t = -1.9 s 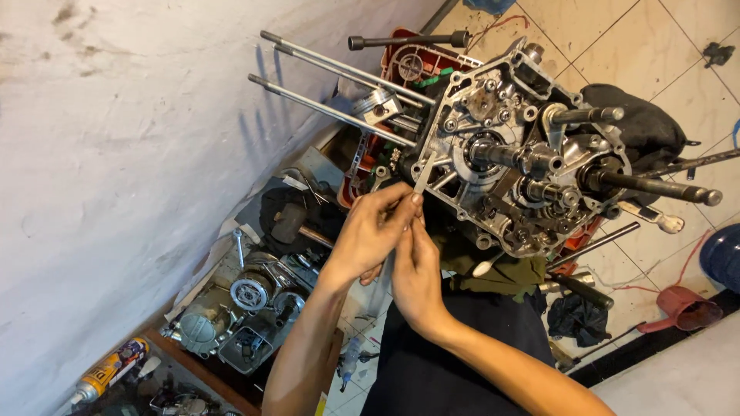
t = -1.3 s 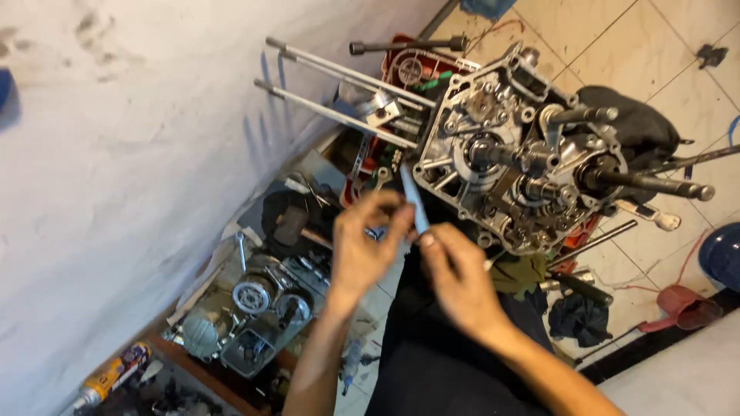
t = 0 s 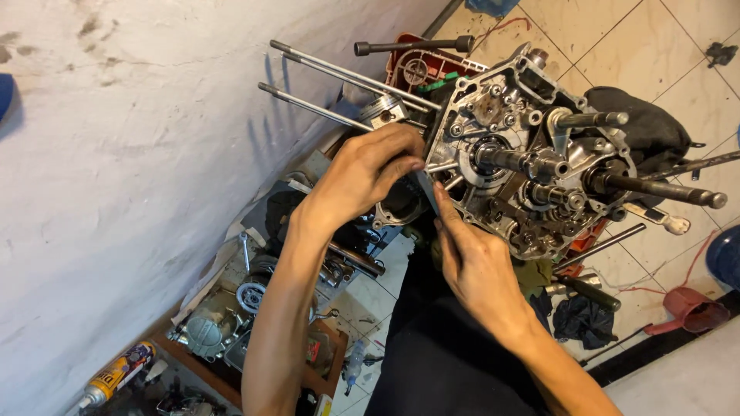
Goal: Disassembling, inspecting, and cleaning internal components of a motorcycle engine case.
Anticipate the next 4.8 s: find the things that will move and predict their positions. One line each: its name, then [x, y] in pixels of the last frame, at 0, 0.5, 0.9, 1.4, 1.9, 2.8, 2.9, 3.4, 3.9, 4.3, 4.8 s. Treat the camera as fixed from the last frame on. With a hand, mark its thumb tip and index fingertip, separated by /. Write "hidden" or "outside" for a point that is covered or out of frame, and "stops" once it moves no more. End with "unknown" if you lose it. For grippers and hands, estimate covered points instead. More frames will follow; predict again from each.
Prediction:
flat steel scraper blade: [438, 210] [468, 254] [464, 303] [513, 280] [486, 267] [441, 234] [435, 226] [439, 237] [439, 240] [455, 249] [468, 259]
left hand: [419, 165]/[415, 149] [425, 237]/[418, 221] [365, 250]/[371, 252] [475, 261]/[464, 247] [491, 268]/[491, 272] [446, 228]/[445, 222] [442, 224]/[441, 218] [442, 234]/[444, 225] [442, 242]/[444, 231] [463, 254]/[466, 244] [466, 257]/[467, 243]
right hand: [441, 232]/[439, 182] [466, 267]/[462, 250] [465, 305]/[463, 304] [512, 282]/[508, 291] [511, 281]/[510, 265] [490, 214]/[477, 192] [491, 210]/[483, 191] [508, 244]/[506, 230] [521, 253]/[519, 239] [542, 246]/[542, 235] [545, 245]/[544, 233]

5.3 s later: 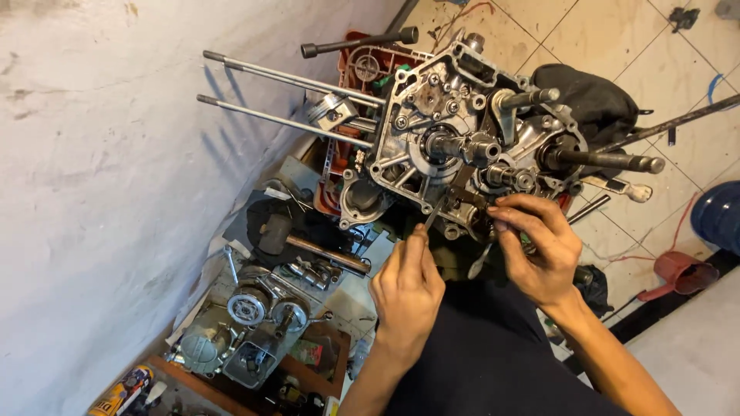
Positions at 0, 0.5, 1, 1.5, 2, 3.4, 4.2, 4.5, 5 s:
flat steel scraper blade: [421, 237] [426, 234] [442, 258] [467, 269] [436, 283] [429, 249] [437, 251] [460, 275] [493, 268]
left hand: [430, 242]/[430, 227] [431, 246]/[433, 231] [444, 257]/[446, 240] [460, 272]/[464, 253] [444, 280]/[443, 274] [441, 251]/[440, 233] [448, 262]/[447, 241] [475, 279]/[472, 274] [466, 243]/[453, 210]
right hand: [502, 218]/[499, 208] [518, 222]/[516, 213] [546, 225]/[549, 219] [556, 225]/[556, 218] [475, 269]/[476, 256] [538, 236]/[523, 248] [543, 229]/[527, 238] [530, 253]/[518, 253] [486, 259]/[476, 269]

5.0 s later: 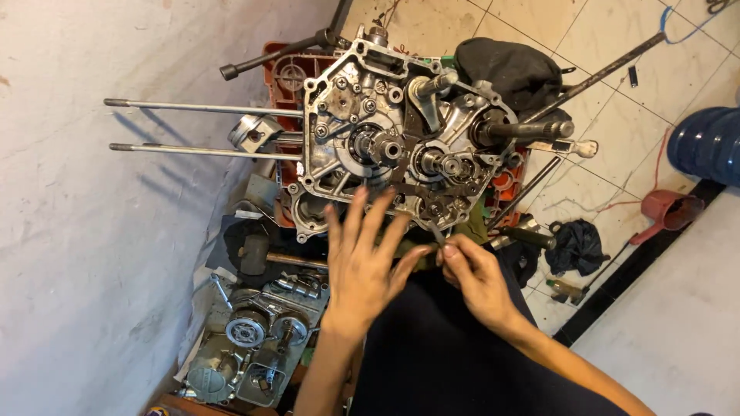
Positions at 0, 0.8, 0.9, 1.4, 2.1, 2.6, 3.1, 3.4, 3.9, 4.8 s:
flat steel scraper blade: [458, 259] [468, 247] [463, 252] [463, 255] [501, 238] [484, 243] [491, 250] [495, 246] [504, 238] [511, 218]
left hand: [418, 242]/[398, 214] [437, 233]/[410, 206] [435, 237]/[411, 206] [432, 236]/[412, 204] [446, 235]/[410, 211] [452, 232]/[409, 202] [454, 230]/[412, 205] [458, 228]/[413, 200] [459, 224]/[414, 197] [439, 207]/[418, 211]
right hand: [449, 252]/[442, 263] [452, 237]/[448, 248] [449, 240]/[447, 250] [449, 241]/[446, 253] [473, 234]/[469, 241] [468, 232]/[465, 242] [471, 233]/[470, 237] [479, 222]/[482, 225] [480, 219]/[487, 224] [470, 192]/[485, 207]

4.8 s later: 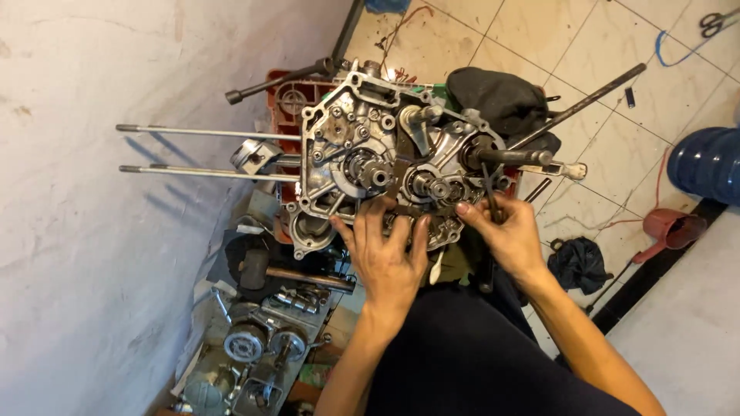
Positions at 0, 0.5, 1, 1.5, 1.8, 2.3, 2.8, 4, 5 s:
flat steel scraper blade: [499, 229] [513, 233] [527, 229] [534, 213] [542, 219] [545, 233] [556, 223] [546, 221] [545, 225]
left hand: [428, 220]/[408, 224] [436, 218]/[410, 220] [459, 223]/[406, 210] [458, 226]/[406, 216] [459, 226]/[407, 216] [456, 224]/[405, 214] [456, 225]/[407, 217] [459, 226]/[407, 216] [457, 235]/[406, 220]
right hand: [460, 204]/[475, 218] [478, 220]/[483, 226] [490, 221]/[501, 232] [495, 200]/[494, 192] [496, 200]/[495, 195] [499, 203]/[496, 203] [500, 198]/[508, 203] [491, 204]/[500, 211] [491, 202]/[501, 212]

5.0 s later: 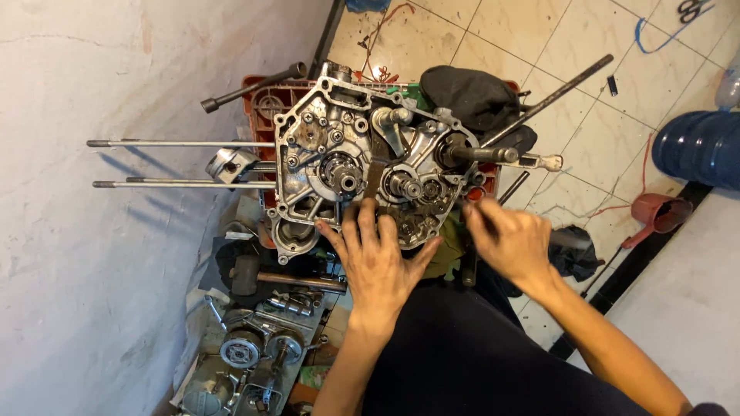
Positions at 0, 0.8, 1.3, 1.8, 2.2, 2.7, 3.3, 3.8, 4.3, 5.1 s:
flat steel scraper blade: [523, 228] [516, 217] [520, 221] [541, 226] [550, 153] [543, 150] [545, 173] [533, 203] [541, 188] [543, 189]
right hand: [469, 207]/[480, 217] [473, 195]/[479, 210] [476, 196]/[481, 208] [493, 199]/[494, 209] [495, 161]/[494, 160] [492, 165]/[493, 166] [487, 170]/[490, 170] [489, 180]/[486, 185] stops

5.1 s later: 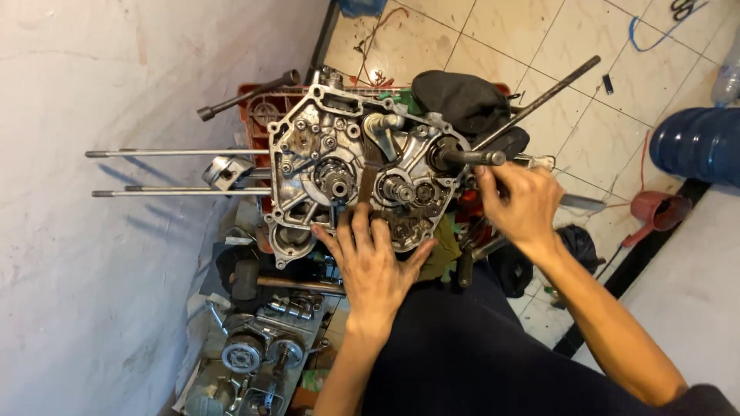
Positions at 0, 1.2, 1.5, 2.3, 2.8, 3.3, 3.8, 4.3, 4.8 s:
flat steel scraper blade: [535, 192] [526, 210] [519, 217] [540, 186] [542, 140] [546, 138] [456, 11] [436, 8] [475, 38]
left hand: [431, 246]/[378, 230] [433, 244]/[380, 226] [432, 243]/[378, 225] [433, 246]/[380, 230] [431, 242]/[379, 228] [434, 242]/[382, 225] [437, 227]/[386, 226] [416, 200]/[380, 213] [412, 195]/[381, 214]
right hand: [480, 178]/[482, 183] [469, 186]/[478, 195] [462, 194]/[471, 204] [499, 166]/[501, 176] [488, 157]/[483, 155] [483, 142]/[484, 144] [406, 87]/[406, 80] [400, 102]/[402, 94] [433, 114]/[441, 106]

